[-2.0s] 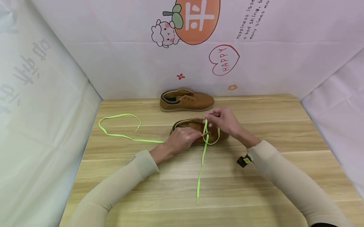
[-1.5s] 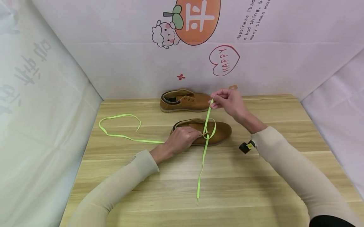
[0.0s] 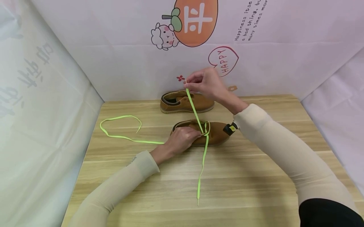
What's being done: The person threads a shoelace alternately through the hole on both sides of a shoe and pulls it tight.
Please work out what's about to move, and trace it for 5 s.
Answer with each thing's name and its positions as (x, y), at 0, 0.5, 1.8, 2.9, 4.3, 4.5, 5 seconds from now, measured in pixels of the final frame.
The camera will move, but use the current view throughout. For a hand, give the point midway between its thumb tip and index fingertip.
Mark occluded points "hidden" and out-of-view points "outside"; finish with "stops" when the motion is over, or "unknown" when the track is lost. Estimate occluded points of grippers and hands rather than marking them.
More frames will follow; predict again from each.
left hand: (204, 136) (204, 136) (205, 136) (204, 134) (202, 121) stops
right hand: (188, 87) (178, 88) (173, 115) (204, 141) (202, 200) (201, 199) (198, 190)

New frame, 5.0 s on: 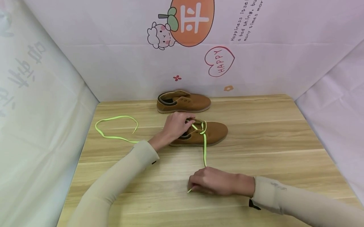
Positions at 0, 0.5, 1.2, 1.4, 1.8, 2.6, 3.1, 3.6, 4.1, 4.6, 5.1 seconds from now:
right hand: (195, 190) (200, 166) (213, 122) (213, 119) (209, 119) (208, 121) (205, 124) (204, 122) stops

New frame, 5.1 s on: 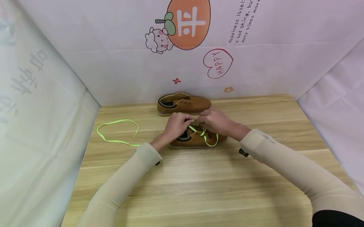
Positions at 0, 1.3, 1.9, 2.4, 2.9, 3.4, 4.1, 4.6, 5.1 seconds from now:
right hand: (202, 124) (202, 124) (202, 120) (201, 124) (201, 125) (198, 128) (197, 133) stops

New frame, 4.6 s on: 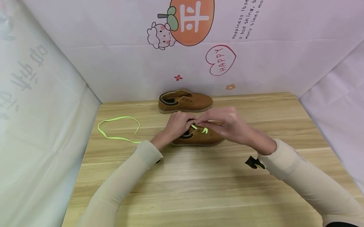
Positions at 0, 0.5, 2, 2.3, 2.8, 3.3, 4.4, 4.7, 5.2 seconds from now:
left hand: (201, 120) (200, 119) (200, 120) (200, 120) (201, 120) (201, 120) (200, 134) stops
right hand: (201, 127) (202, 129) (204, 129) (207, 130) (210, 135) (210, 130) (214, 115) (210, 120) (206, 128)

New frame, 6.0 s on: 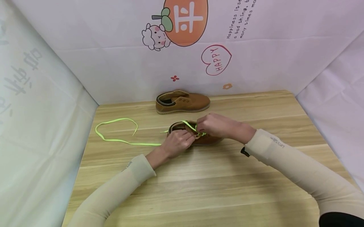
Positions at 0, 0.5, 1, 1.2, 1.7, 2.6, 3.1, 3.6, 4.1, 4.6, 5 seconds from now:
right hand: (204, 134) (201, 136) (200, 133) (200, 132) (199, 130) (199, 136) (199, 135) (200, 136) (203, 145) (197, 163) (194, 171)

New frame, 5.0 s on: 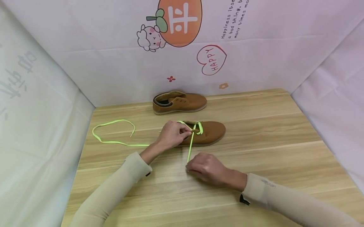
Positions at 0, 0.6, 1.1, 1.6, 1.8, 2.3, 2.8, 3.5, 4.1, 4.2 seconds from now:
left hand: (194, 133) (195, 134) (195, 134) (194, 133) (193, 133) (190, 130) (182, 124) stops
right hand: (192, 171) (191, 168) (192, 167) (191, 163) (193, 157) (199, 138) (194, 118) (187, 119) (181, 118) (181, 116)

